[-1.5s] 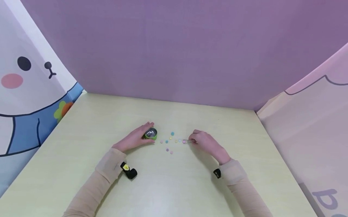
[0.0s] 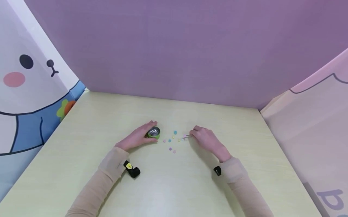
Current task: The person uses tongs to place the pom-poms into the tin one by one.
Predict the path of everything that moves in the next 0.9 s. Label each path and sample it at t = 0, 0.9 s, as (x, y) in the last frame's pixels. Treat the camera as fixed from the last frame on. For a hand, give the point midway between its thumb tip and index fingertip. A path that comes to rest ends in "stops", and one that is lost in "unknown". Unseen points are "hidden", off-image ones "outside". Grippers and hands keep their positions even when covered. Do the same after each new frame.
metal tweezers: (190, 136) (178, 130)
pink pom-pom: (184, 137) (172, 131)
right hand: (191, 135) (178, 130)

